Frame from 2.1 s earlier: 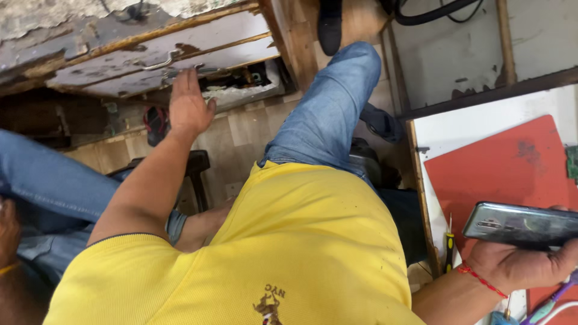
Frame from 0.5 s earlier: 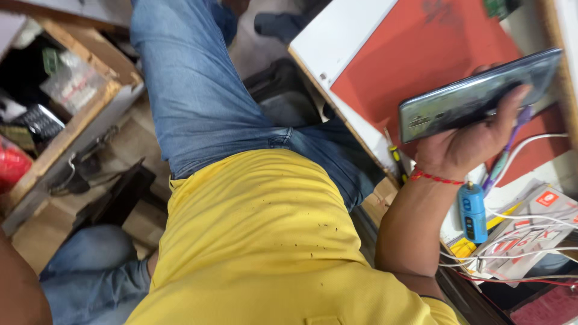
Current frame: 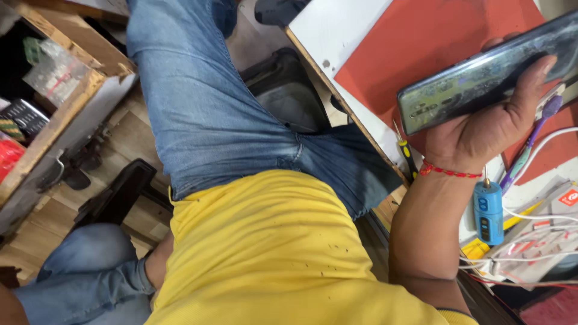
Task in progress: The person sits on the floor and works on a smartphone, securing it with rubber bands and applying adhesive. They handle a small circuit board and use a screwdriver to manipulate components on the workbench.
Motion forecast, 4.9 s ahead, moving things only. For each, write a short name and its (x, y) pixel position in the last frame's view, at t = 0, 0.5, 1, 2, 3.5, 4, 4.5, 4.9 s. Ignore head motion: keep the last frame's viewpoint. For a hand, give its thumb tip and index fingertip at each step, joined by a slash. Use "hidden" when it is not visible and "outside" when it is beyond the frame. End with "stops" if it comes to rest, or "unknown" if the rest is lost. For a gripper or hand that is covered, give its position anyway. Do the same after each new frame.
dark green smartphone: (488, 77) (457, 74) (423, 78) (469, 69) (472, 78) (435, 107) (399, 110) (400, 103)
plastic bag of rubber bands: (8, 158) (8, 158) outside outside outside outside outside outside
right hand: (549, 66)/(517, 62) (523, 64)/(497, 53) (480, 50)/(455, 10) (532, 59)/(508, 37) (535, 68)/(522, 47) (487, 98)/(477, 46) (445, 100)/(433, 42) (446, 101)/(437, 39)

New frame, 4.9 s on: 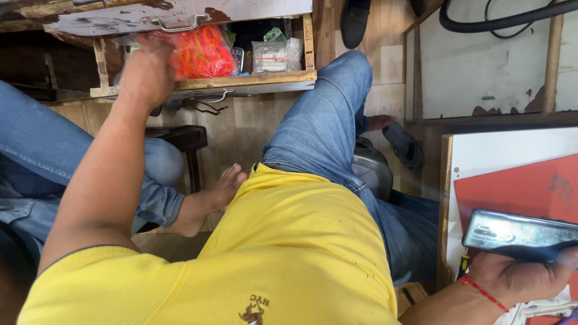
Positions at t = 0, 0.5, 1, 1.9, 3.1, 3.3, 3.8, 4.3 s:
dark green smartphone: (524, 235) (518, 235) (520, 236) (513, 231) (513, 231) (515, 230) (510, 226) (542, 240)
plastic bag of rubber bands: (194, 52) (198, 54) (190, 57) (192, 59) (189, 56) (189, 56) (187, 52) (239, 43)
bunch of pink-red rubber bands: hidden hidden hidden hidden (107, 35) (120, 31) hidden hidden
left hand: (167, 61)/(167, 54) (161, 57)/(163, 59) (148, 45)/(141, 46) (185, 75)/(173, 73) (107, 31)/(107, 29) (113, 41)/(119, 37) (130, 55)/(132, 43) (224, 45)/(226, 40)
right hand: (571, 252)/(574, 212) (572, 248)/(570, 211) (571, 246)/(570, 209) (566, 245)/(564, 211) (566, 245)/(563, 208) (566, 245)/(563, 207) (563, 239)/(560, 204) outside

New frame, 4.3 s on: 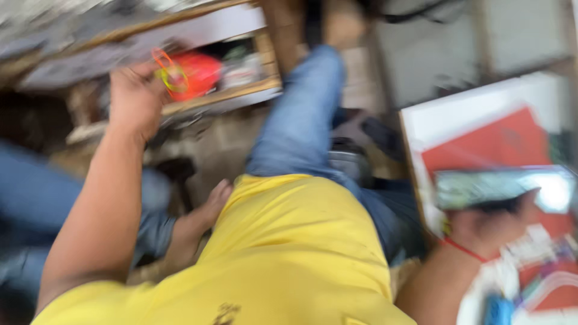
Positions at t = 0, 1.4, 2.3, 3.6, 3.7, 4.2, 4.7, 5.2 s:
dark green smartphone: (501, 190) (527, 236) (445, 191) (484, 96) (477, 113) (536, 223) (483, 184) (472, 198)
orange rubber band: (163, 60) outside hidden (557, 217) (543, 226) (546, 229) (541, 191) (538, 199)
yellow-green rubber band: (174, 79) outside stops
yellow-green rubber band: (172, 77) outside stops
left hand: (180, 79)/(181, 74) (542, 227)/(538, 225) (467, 180)/(468, 176) (520, 101)/(518, 103) (515, 109)/(514, 110) (530, 221)/(542, 213) (509, 186)/(510, 188) (504, 193)/(498, 198)
right hand: (541, 190)/(533, 160) (557, 243)/(562, 227) outside outside outside (524, 239)/(558, 219) (511, 231)/(562, 219) (532, 227)/(552, 223)

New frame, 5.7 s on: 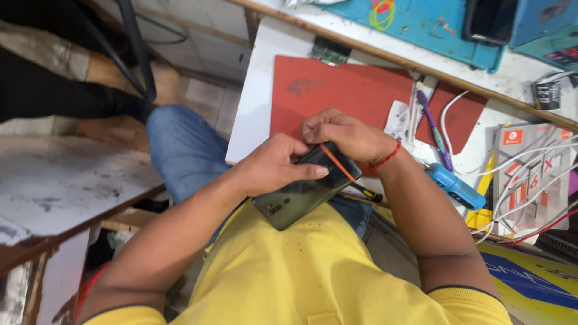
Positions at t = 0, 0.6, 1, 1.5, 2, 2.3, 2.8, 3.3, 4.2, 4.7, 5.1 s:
dark green smartphone: (305, 185) (280, 110) (311, 150) (317, 158) (285, 158) (275, 161) (280, 153) (285, 158) (284, 176) (247, 132) (313, 160)
orange rubber band: (337, 162) (236, 90) (271, 178) (301, 201) (286, 198) (278, 200) (282, 193) (286, 197) (247, 199) (224, 172) (238, 188)
yellow-green rubber band: (381, 16) (381, 16) (381, 16) (381, 16) (381, 16) (386, 16) (398, 20) (411, 25) (334, 148) (314, 148) (322, 157)
left hand: (323, 175)/(320, 174) (268, 114)/(260, 88) (286, 197)/(289, 181) (322, 156)/(325, 149) (284, 139)/(292, 136) (269, 138)/(278, 134) (278, 139)/(285, 135) (283, 140)/(290, 133) (298, 171)/(297, 161) (257, 115)/(260, 113) (311, 166)/(310, 150)
right hand: (315, 140)/(317, 151) (316, 143)/(324, 117) (351, 141)/(376, 117) (339, 146)/(342, 112) (386, 64)/(385, 59) (386, 38)/(388, 23) (424, 10)/(426, 14) (412, 32)/(411, 36) (372, 187)/(359, 157) (435, 236)/(414, 217) (321, 171)/(322, 133)

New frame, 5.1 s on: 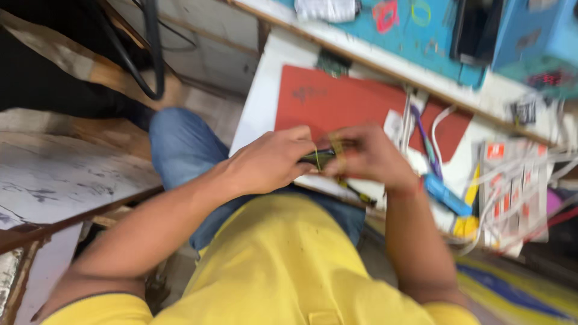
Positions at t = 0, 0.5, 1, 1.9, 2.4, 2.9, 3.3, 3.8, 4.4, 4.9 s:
dark green smartphone: (314, 160) (282, 169) (289, 176) (300, 166) (290, 170) (292, 164) (295, 173) (290, 176) (284, 125) (298, 173)
orange rubber band: (240, 182) (257, 202) (261, 209) (287, 161) (300, 139) (297, 137) (300, 143) (321, 160) (286, 83) (305, 91)
yellow-green rubber band: (325, 155) (298, 147) (309, 152) (270, 152) (280, 207) (285, 200) (288, 212) (258, 203) (286, 175) (292, 179)
yellow-green rubber band: (421, 13) (421, 13) (421, 13) (421, 13) (416, 20) (388, 55) (366, 83) (326, 133) (311, 132) (303, 170)
left hand: (313, 165)/(312, 150) (295, 152)/(303, 145) (301, 164)/(304, 165) (286, 172)/(288, 158) (285, 184)/(292, 171) (285, 173)/(295, 155) (281, 187)/(294, 173) (278, 180)/(279, 172) (282, 133)/(284, 120) (304, 184)/(309, 164)
right hand: (322, 170)/(323, 137) (320, 171)/(319, 144) (326, 141)/(314, 135) (319, 183)/(314, 158) (418, 31)/(421, 25) (321, 149)/(314, 135) (319, 161)/(310, 161) (389, 158)/(335, 152) (383, 221)/(426, 169) (311, 172)/(311, 150)

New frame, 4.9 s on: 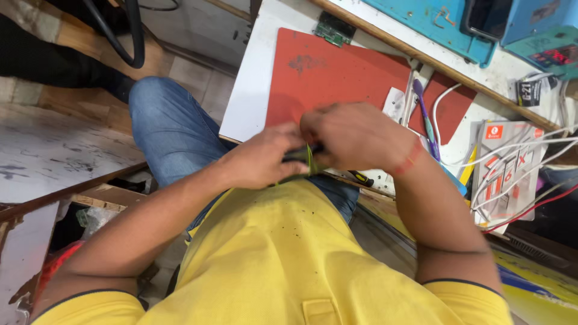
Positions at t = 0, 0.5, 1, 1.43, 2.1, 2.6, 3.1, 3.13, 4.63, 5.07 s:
dark green smartphone: (303, 161) (317, 123) (345, 127) (344, 129) (302, 115) (304, 128) (298, 131) (298, 131) (298, 131) (303, 132)
orange rubber band: (315, 73) (331, 82) (364, 86) (363, 92) (280, 151) (272, 132) (261, 108) (261, 108) hidden hidden
yellow-green rubber band: (296, 168) (302, 172) hidden hidden (324, 85) (330, 120) (331, 118) (331, 118) (331, 118) (334, 124)
yellow-green rubber band: (309, 158) (314, 126) (341, 130) (341, 135) (300, 125) (295, 142) (294, 133) (294, 133) (294, 133) hidden
white glue tube: outside outside outside outside outside outside (323, 4) (316, 27) outside hidden
left hand: (308, 173)/(313, 152) (307, 134)/(317, 126) (332, 161)/(325, 125) (327, 158)/(328, 130) (299, 116)/(301, 103) (309, 129)/(306, 102) (295, 98)/(278, 64) (295, 96)/(279, 61) (318, 119)/(307, 72) (313, 143)/(303, 111)
right hand: (316, 160)/(317, 137) (325, 156)/(347, 140) (371, 108)/(346, 108) (370, 113)/(349, 112) (349, 134)/(346, 122) (346, 14)/outside (339, 36)/outside (337, 49)/(330, 12) (373, 18)/(375, 6) outside

